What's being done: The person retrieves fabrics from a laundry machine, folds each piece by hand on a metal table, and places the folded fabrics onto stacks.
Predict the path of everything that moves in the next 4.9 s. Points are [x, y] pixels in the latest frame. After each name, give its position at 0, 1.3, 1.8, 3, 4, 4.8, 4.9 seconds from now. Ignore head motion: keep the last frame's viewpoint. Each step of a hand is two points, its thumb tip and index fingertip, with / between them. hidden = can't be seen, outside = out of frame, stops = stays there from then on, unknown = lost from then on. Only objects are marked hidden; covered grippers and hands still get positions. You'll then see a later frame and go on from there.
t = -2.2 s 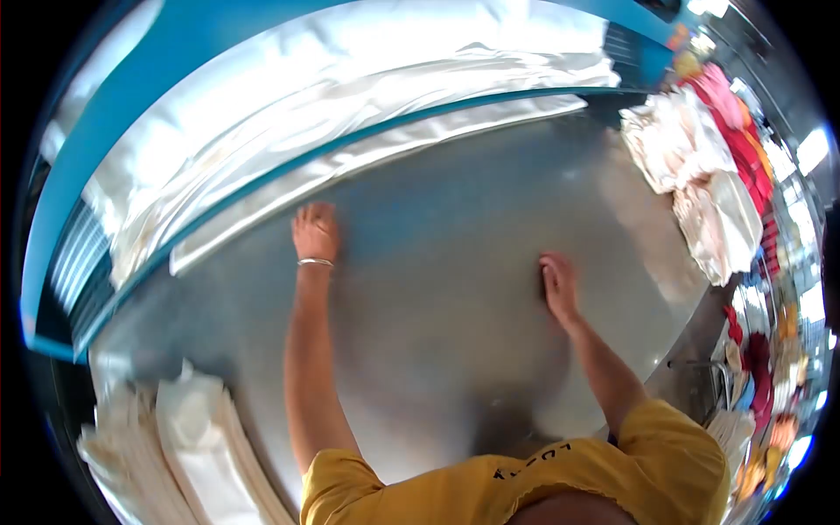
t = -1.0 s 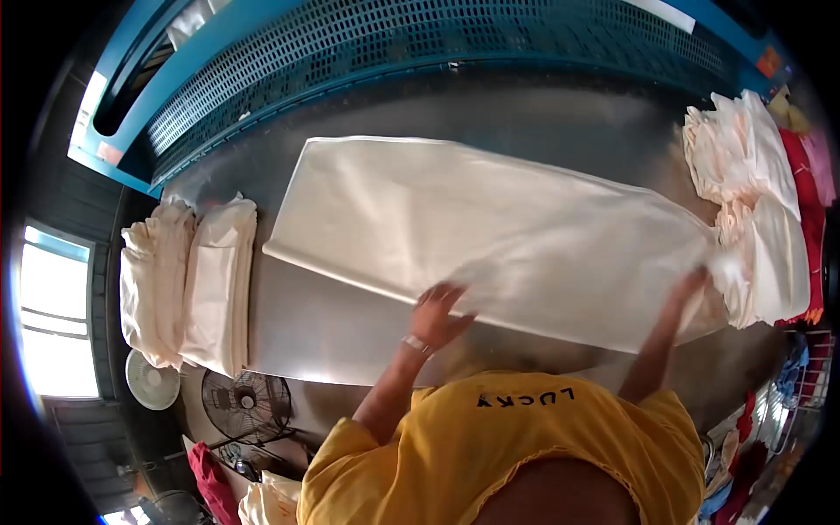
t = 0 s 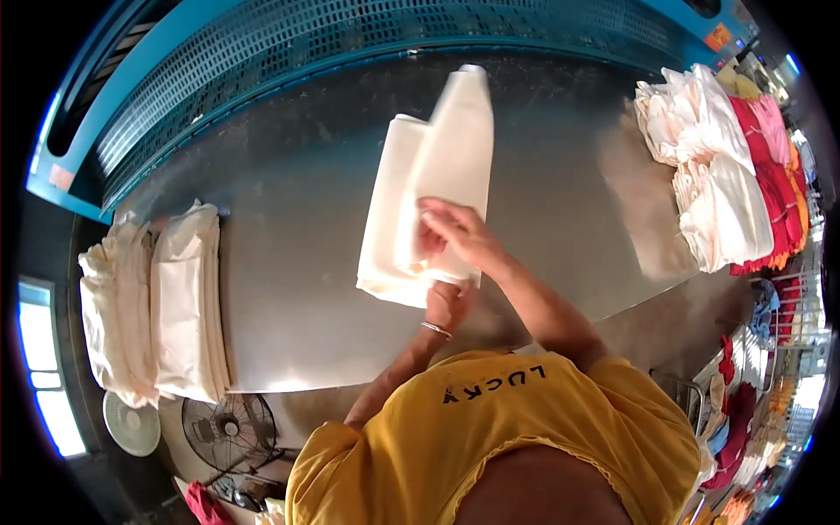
cream satin cloth: [427, 197] [181, 304] hidden hidden hidden hidden hidden
stack of folded cream cloths: [189, 304] [210, 317] [237, 297] outside hidden hidden hidden
cream satin cloth: hidden hidden hidden hidden [416, 75] [434, 213] [438, 214]
left hand: [469, 286]/[463, 278] [178, 377]/[181, 383] [216, 303]/[222, 301] outside [394, 120]/[392, 121] [437, 330]/[441, 320] [458, 325]/[462, 308]
right hand: [439, 227]/[434, 211] [192, 222]/[210, 205] [236, 294]/[245, 289] outside [519, 198]/[525, 192] [721, 203]/[720, 201] [712, 194]/[713, 192]

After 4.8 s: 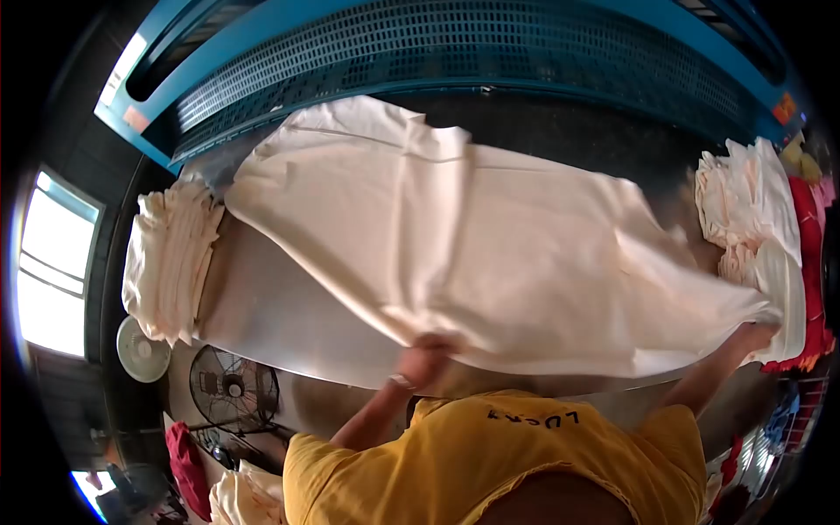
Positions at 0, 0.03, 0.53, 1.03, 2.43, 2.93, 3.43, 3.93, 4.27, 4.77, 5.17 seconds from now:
cream satin cloth: [472, 249] [477, 251] [463, 246] [503, 269] [692, 450] outside hidden hidden hidden hidden hidden
cream satin cloth: hidden hidden hidden hidden hidden hidden [680, 183] [609, 121] [553, 116] [521, 239] [498, 222]
left hand: [446, 358]/[453, 350] [466, 359]/[474, 344] [294, 218]/[296, 223] [420, 272]/[418, 247] [651, 491]/[660, 469] outside [630, 341]/[632, 336] [530, 111]/[535, 104] [494, 178]/[501, 173] [502, 385]/[503, 380] [676, 292]/[674, 252]
right hand: [757, 293]/[757, 291] [749, 282]/[751, 280] [530, 315]/[535, 299] [610, 372]/[623, 368] unknown

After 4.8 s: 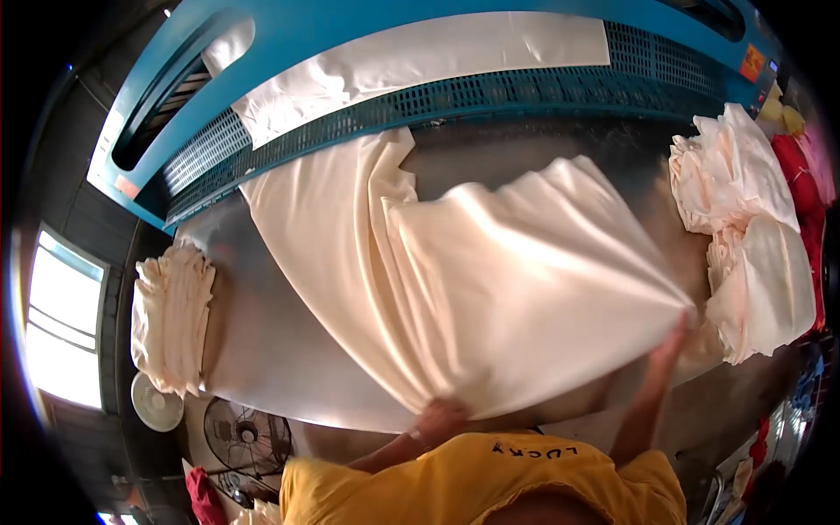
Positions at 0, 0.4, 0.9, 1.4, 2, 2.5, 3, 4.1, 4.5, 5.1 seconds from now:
cream satin cloth: [453, 282] [445, 263] [335, 255] [405, 291] [423, 363] [433, 424] hidden hidden hidden hidden
cream satin cloth: hidden hidden hidden hidden [457, 141] [457, 141] [457, 141] [457, 141] [422, 144] [413, 275]
left hand: [464, 422]/[465, 417] [630, 314]/[624, 268] [260, 273]/[243, 283] [375, 319]/[383, 295] [400, 405]/[403, 400] [344, 395]/[350, 388] outside [452, 196]/[455, 188] [414, 166]/[417, 162] [334, 383]/[338, 378]
right hand: [679, 322]/[682, 310] [662, 266]/[667, 246] [505, 362]/[514, 343] [550, 370]/[559, 358] [460, 353]/[460, 340] [508, 392]/[505, 391] unknown

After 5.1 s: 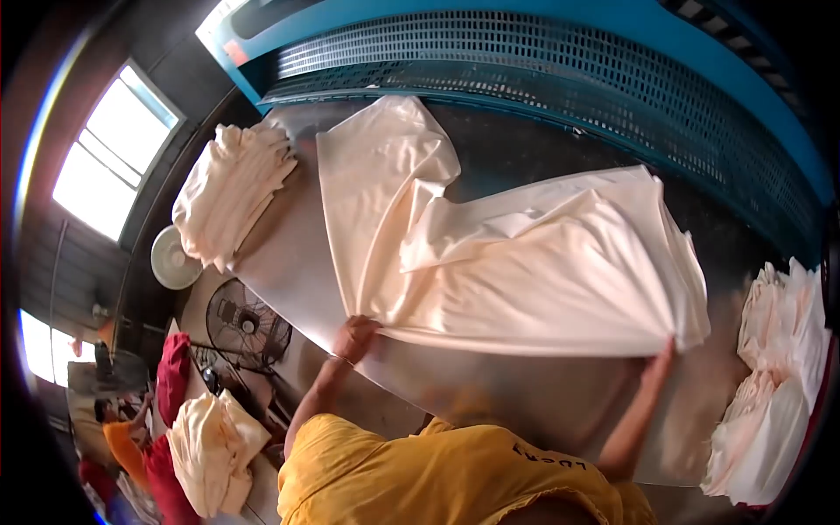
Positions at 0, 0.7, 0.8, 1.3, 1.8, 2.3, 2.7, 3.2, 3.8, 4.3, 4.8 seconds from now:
cream satin cloth: [499, 262] [458, 256] [450, 266] [484, 267] [431, 264] [318, 220] stops
cream satin cloth: hidden hidden hidden hidden hidden hidden hidden [544, 130] [520, 228] [554, 288] [534, 282]
left hand: [376, 330]/[383, 327] [343, 238]/[343, 242] [307, 249]/[297, 255] [459, 364]/[462, 323] [367, 310]/[358, 310] [287, 232]/[264, 222] [536, 129]/[539, 118] [528, 152]/[535, 149] [395, 274]/[405, 269] [472, 252]/[475, 240] [446, 248]/[451, 241]
right hand: [674, 340]/[668, 331] [512, 332]/[523, 313] [524, 347]/[533, 329] [557, 312]/[564, 299] [483, 228]/[484, 234] [413, 190]/[420, 186] [617, 251]/[624, 244] [620, 252]/[625, 248] [652, 321]/[645, 322] [597, 327]/[596, 319] [619, 391]/[632, 389]

